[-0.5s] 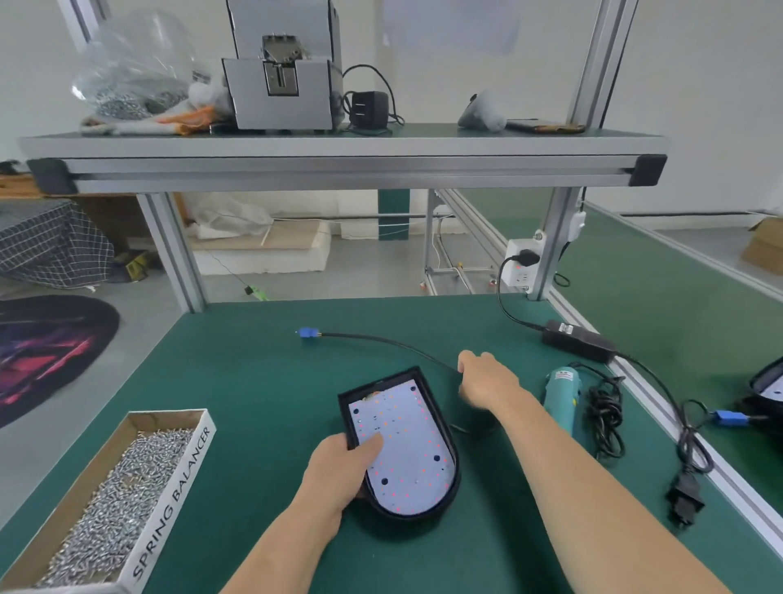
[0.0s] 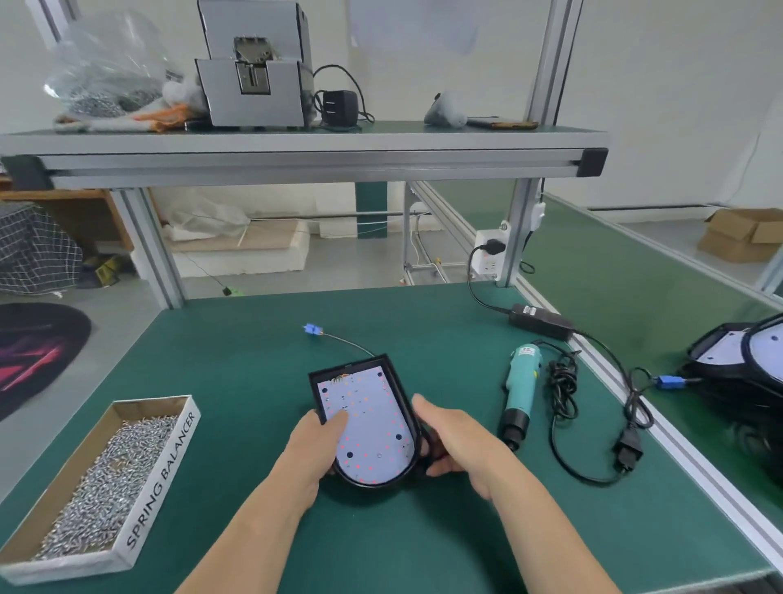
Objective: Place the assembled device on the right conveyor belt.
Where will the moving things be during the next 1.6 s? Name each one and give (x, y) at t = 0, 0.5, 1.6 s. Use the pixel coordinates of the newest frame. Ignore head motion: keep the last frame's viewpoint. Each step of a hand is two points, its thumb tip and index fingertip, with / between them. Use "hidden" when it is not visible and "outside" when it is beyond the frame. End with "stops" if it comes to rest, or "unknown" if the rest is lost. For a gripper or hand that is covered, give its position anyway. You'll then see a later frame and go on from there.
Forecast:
black lamp housing with white LED circuit board and blue-plug cable: (366, 423) (401, 410) hidden
left hand: (342, 416)/(351, 419) (331, 393)/(360, 430) unknown
right hand: (408, 411)/(402, 434) (442, 434)/(438, 424) unknown

